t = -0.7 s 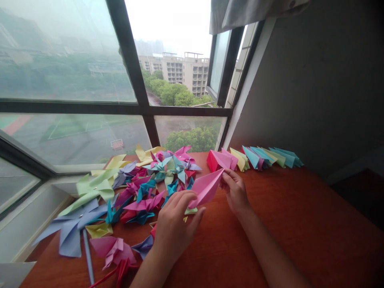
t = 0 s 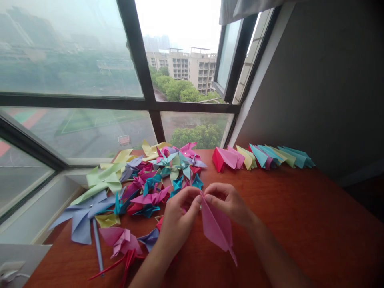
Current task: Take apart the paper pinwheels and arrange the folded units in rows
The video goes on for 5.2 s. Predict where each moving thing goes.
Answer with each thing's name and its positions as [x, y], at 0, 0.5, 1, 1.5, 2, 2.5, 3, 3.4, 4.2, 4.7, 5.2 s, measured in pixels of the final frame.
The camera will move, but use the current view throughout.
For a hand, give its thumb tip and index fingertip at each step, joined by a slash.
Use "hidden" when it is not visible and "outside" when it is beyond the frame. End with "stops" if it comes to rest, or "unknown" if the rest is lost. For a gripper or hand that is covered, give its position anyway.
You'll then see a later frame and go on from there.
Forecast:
pink paper airplane: [216, 225] [215, 228] [216, 228] [214, 227] [214, 224] [207, 220] [209, 218] [212, 208] [210, 199] [209, 202] [212, 214]
left hand: [202, 198]/[203, 198] [201, 197]/[201, 200] [200, 197]/[201, 201] [201, 197]/[202, 202] [207, 202]/[206, 210] [201, 196]/[202, 200] [200, 196]/[201, 203] [208, 202]/[207, 203] [206, 199]/[204, 200] [206, 200]/[205, 205] [201, 193]/[200, 193]
right hand: [206, 197]/[204, 199] [203, 200]/[202, 201] [203, 201]/[201, 202] [203, 199]/[202, 200] [206, 194]/[205, 197] [204, 199]/[201, 197] [202, 201]/[202, 202] [210, 189]/[211, 190] [212, 183]/[213, 185] [211, 185]/[211, 186] [206, 191]/[206, 194]

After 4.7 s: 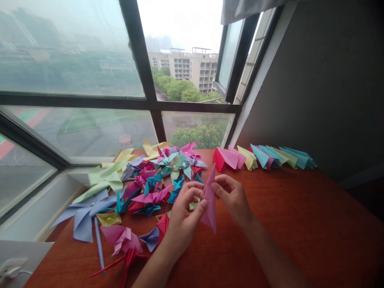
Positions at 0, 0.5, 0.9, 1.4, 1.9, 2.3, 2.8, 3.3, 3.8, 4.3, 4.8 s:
pink paper airplane: [209, 202] [212, 213] [209, 223] [186, 202] [185, 197] [187, 197] [197, 192] [190, 185] [193, 187] [236, 158] [295, 151]
left hand: [207, 200]/[205, 204] [202, 193]/[201, 192] [201, 195]/[200, 199] [170, 180]/[168, 183] [161, 179]/[163, 182] [160, 179]/[163, 180] [174, 182]/[177, 178] [169, 178]/[168, 178] [175, 180]/[175, 181] [181, 183]/[179, 179] [192, 187]/[191, 186]
right hand: [211, 184]/[211, 186] [207, 191]/[207, 193] [200, 200]/[199, 204] [198, 201]/[197, 206] [204, 196]/[211, 200] [209, 190]/[213, 200] [213, 182]/[215, 193] [216, 187]/[214, 183] [211, 188]/[207, 189] [248, 164]/[246, 163] [304, 159]/[301, 154]

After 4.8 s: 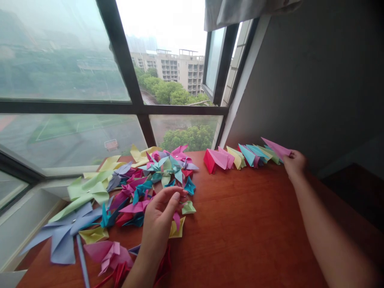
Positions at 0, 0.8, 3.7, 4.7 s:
pink paper airplane: [278, 150] [264, 153] stops
red paper crane: [119, 273] [119, 273] hidden [188, 196]
left hand: [183, 193]/[183, 191] [198, 208]/[202, 208] unknown
right hand: [286, 156]/[283, 152] [224, 168]/[221, 163] [200, 188]/[195, 187] [197, 192]/[196, 189]

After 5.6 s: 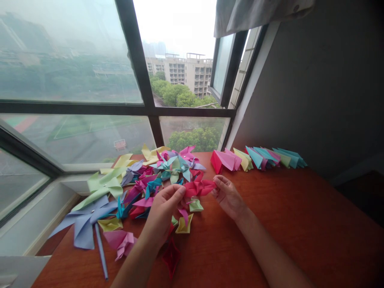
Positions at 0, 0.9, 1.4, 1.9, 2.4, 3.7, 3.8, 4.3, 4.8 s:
red paper crane: [197, 188] [198, 188] [234, 174] [229, 179] stops
magenta paper crane: [184, 214] [184, 214] [184, 214] [184, 214] [184, 214] [187, 202] [189, 202] [194, 208] [194, 207]
left hand: [187, 188]/[186, 197] [194, 190]/[192, 197] [192, 189]/[192, 191] [194, 193]/[195, 193] [195, 194]/[196, 195] [185, 200]/[187, 201] [187, 199]/[189, 202] [192, 203]/[194, 206] [193, 202]/[194, 206]
right hand: [215, 180]/[215, 180] [205, 193]/[205, 199] [240, 177]/[242, 183] [235, 183]/[236, 187] [234, 184]/[237, 189] [201, 201]/[199, 202] [200, 203]/[198, 199] [202, 200]/[202, 202] [203, 198]/[204, 202]

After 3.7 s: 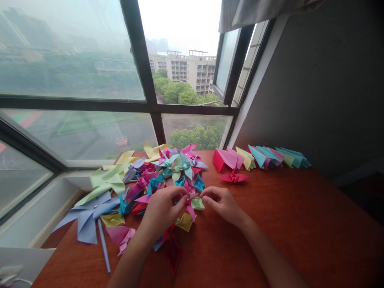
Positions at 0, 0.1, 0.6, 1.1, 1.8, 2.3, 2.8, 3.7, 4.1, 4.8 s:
magenta paper crane: [189, 200] [191, 200] [196, 205] [196, 205] [199, 189] [200, 187] [200, 187] [200, 189] [202, 186] [258, 174]
left hand: [187, 197]/[189, 199] [189, 197]/[190, 200] [194, 201]/[195, 204] [195, 199]/[196, 204] [194, 191]/[191, 196] [192, 194]/[194, 198] [190, 192]/[190, 199] [189, 195]/[194, 194] [193, 193]/[194, 193] [194, 193]/[195, 196]
right hand: [203, 199]/[201, 200] [202, 201]/[200, 197] [204, 198]/[204, 200] [205, 196]/[206, 200] [209, 195]/[208, 199] [210, 194]/[210, 199] [212, 192]/[213, 198] [209, 200]/[210, 205] [213, 195]/[214, 199] [266, 175]/[266, 177]

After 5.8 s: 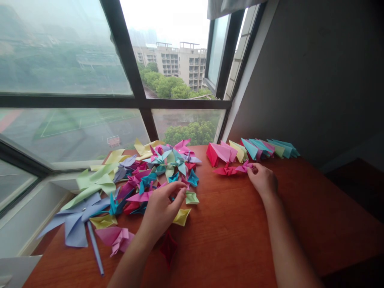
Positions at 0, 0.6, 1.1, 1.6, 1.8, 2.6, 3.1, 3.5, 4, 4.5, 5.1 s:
magenta paper crane: [140, 197] [140, 197] [140, 197] [140, 197] [140, 197] [140, 197] [140, 197] [140, 197] [158, 186] [191, 193] [198, 192]
left hand: [186, 189]/[188, 191] [186, 189]/[188, 191] [186, 189]/[188, 191] [186, 190]/[188, 191] [186, 190]/[188, 192] [186, 189]/[188, 191] [136, 180]/[136, 179] [161, 189]/[158, 190] [160, 186]/[158, 188] [200, 209]/[202, 208] [194, 195]/[194, 201]
right hand: [249, 169]/[249, 168] [248, 170]/[249, 169] [248, 170]/[249, 171] [247, 170]/[248, 171] [247, 170]/[248, 171] [248, 170]/[249, 171] [235, 168]/[233, 167] [214, 181]/[211, 180] [210, 183]/[207, 183] [198, 198]/[195, 196] [206, 186]/[202, 190]

